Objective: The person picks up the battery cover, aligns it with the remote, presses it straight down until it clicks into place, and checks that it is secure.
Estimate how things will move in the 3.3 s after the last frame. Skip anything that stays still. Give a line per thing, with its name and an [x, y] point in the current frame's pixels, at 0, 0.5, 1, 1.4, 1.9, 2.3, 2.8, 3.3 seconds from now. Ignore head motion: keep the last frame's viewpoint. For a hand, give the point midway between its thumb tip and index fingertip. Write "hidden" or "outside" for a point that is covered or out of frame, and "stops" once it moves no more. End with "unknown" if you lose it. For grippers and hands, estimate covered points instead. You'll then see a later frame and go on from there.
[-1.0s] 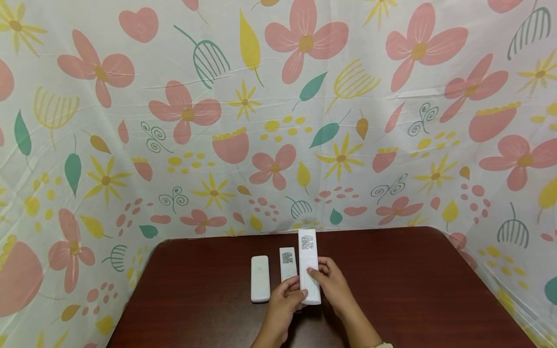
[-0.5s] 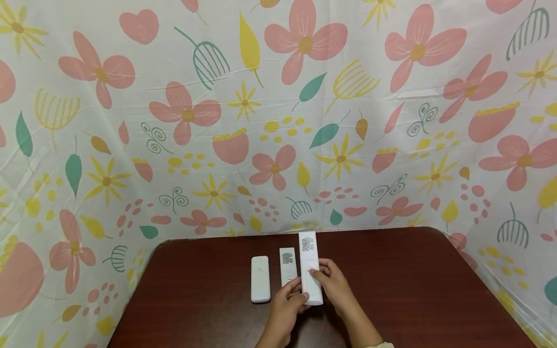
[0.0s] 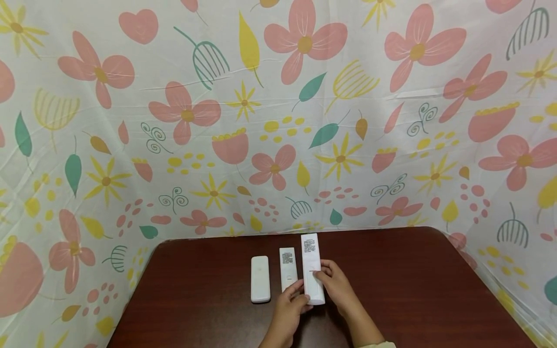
left hand: [316, 288] [319, 291] [322, 294] [325, 296] [327, 298] [328, 300] stops
right hand: [324, 266] [325, 268] [327, 269] [327, 271] [328, 272] [328, 271] [330, 273] [332, 275]

